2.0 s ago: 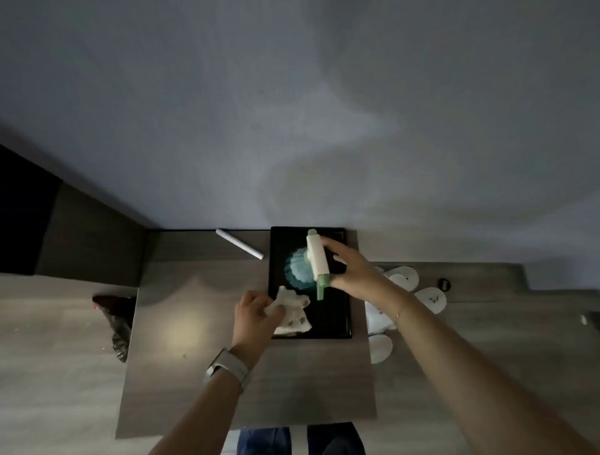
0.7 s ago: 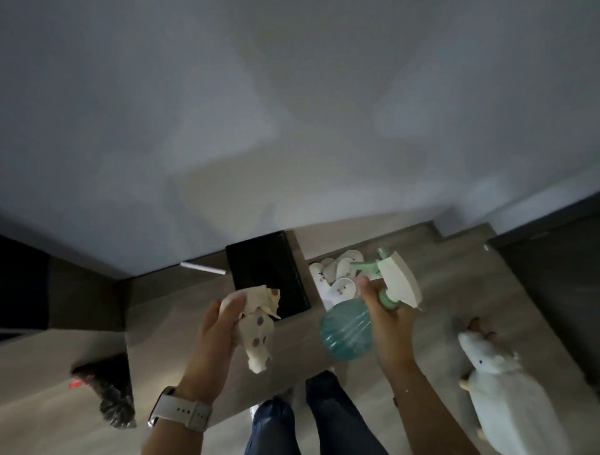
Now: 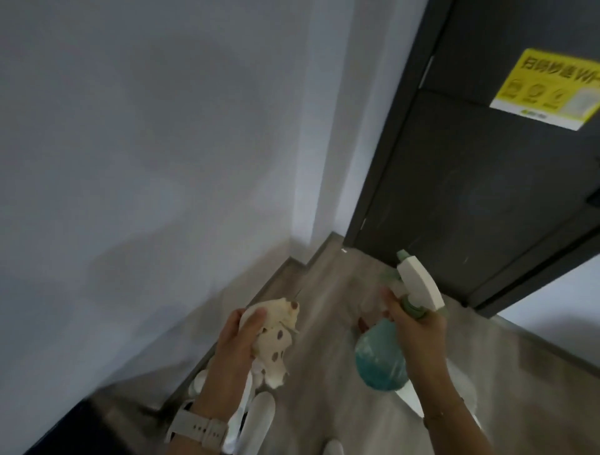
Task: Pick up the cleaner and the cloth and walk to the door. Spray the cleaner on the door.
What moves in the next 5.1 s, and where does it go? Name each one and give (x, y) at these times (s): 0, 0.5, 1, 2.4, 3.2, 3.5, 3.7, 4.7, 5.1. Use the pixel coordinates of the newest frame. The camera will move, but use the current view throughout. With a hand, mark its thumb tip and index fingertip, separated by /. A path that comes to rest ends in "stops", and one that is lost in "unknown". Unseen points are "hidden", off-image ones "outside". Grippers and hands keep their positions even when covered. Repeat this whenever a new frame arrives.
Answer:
teal spray bottle with white nozzle: (388, 340) (479, 211) (498, 84) outside outside outside outside outside outside
white polka-dot cloth: (274, 338) (380, 213) (418, 86) outside outside outside outside outside outside
left hand: (265, 308)/(266, 314) (371, 198)/(378, 201) (422, 67)/(423, 74) outside outside outside outside outside outside
right hand: (384, 291)/(399, 283) (480, 174)/(478, 177) (511, 55)/(514, 36) outside outside outside outside outside outside

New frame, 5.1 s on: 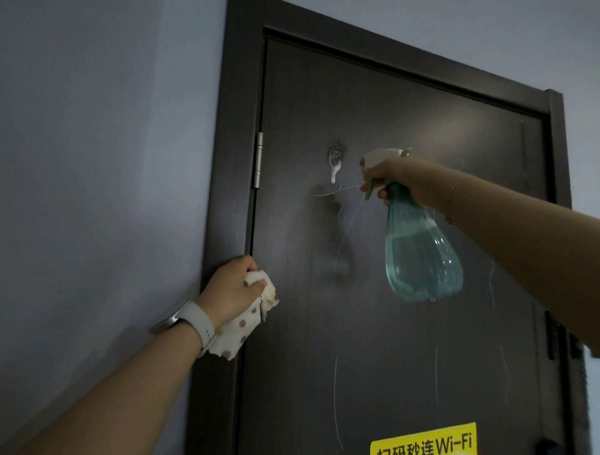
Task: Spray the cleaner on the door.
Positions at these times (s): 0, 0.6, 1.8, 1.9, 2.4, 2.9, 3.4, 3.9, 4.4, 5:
teal spray bottle with white nozzle: (416, 240) outside outside outside (554, 442) (538, 301) (520, 258) (552, 255) (574, 329) (597, 423)
white polka-dot cloth: (245, 316) (282, 323) (318, 319) (349, 313) (390, 292) (389, 290) (390, 290) stops
left hand: (263, 278)/(256, 277) (295, 296)/(287, 290) (330, 289)/(322, 286) (365, 283)/(358, 275) (400, 268)/(396, 260) stops
right hand: (364, 178)/(368, 181) (370, 361)/(376, 375) (467, 373)/(457, 368) (481, 362)/(472, 360) (487, 364)/(485, 369) (504, 248)/(484, 230) (488, 208)/(480, 207) (526, 206)/(519, 198) (531, 275)/(522, 264) (540, 350)/(530, 345)

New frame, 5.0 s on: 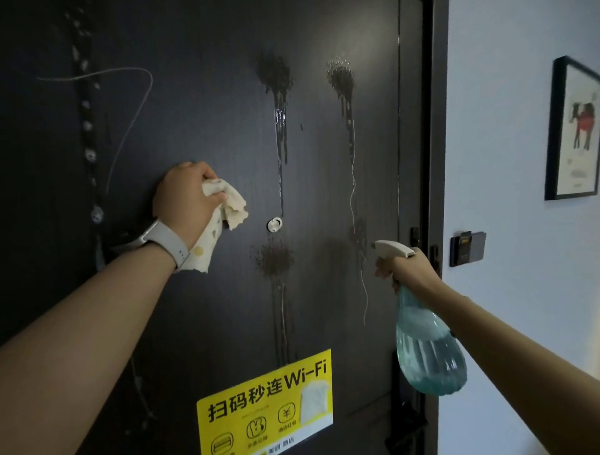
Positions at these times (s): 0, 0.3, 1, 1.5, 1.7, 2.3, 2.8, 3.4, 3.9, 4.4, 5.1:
teal spray bottle with white nozzle: (425, 333) (409, 426) outside outside outside outside outside outside outside outside outside
white polka-dot cloth: (217, 220) (217, 243) outside outside outside outside outside outside outside outside outside
left hand: (224, 191)/(214, 184) (223, 220)/(214, 207) outside outside outside outside outside outside outside outside outside
right hand: (386, 270)/(381, 266) (371, 340)/(365, 338) outside outside outside outside outside outside outside outside outside

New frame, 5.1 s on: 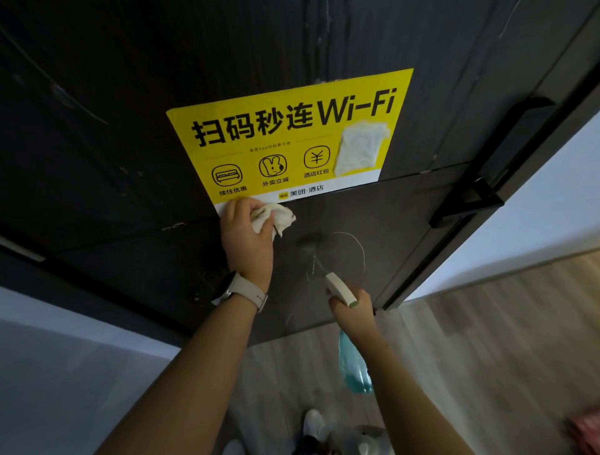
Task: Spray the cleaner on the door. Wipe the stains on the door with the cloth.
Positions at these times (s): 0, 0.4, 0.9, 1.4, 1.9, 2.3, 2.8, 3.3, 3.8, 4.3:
teal spray bottle with white nozzle: (352, 353) (371, 345) (389, 329) (397, 343) (392, 359) (384, 358) (278, 399) (214, 408) (199, 386) (178, 390)
white polka-dot cloth: (273, 218) (284, 217) (294, 213) (295, 213) (293, 214) (293, 224) (182, 413) (171, 454) (193, 425) (184, 427)
left hand: (271, 216)/(262, 213) (281, 212)/(270, 209) (292, 208)/(280, 206) (293, 207)/(281, 206) (289, 210)/(278, 207) (288, 218)/(279, 216) (170, 398)/(168, 392) (164, 448)/(170, 447) (188, 422)/(186, 424) (175, 432)/(177, 425)
right hand: (331, 299)/(329, 299) (361, 292)/(358, 289) (372, 275)/(373, 275) (380, 288)/(379, 284) (377, 306)/(381, 309) (365, 315)/(367, 311) (273, 375)/(281, 377) (208, 402)/(212, 399) (197, 386)/(200, 377) (202, 394)/(196, 391)

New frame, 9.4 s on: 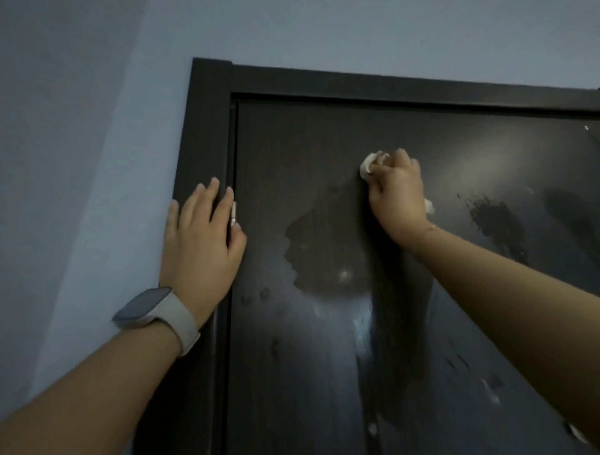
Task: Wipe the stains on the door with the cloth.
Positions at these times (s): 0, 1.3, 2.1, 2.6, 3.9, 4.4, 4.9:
white polka-dot cloth: (375, 166) (285, 120) (247, 117) (259, 280) outside (387, 390) (408, 244)
left hand: (232, 223)/(225, 191) (233, 223)/(226, 193) (225, 218)/(222, 190) (217, 244)/(215, 213) (219, 351)/(215, 297) (253, 395)/(241, 342) (252, 393)/(239, 342)
right hand: (377, 176)/(370, 175) (292, 132)/(289, 120) (251, 126)/(247, 121) (268, 291)/(258, 288) outside (394, 411)/(378, 396) (411, 263)/(405, 257)

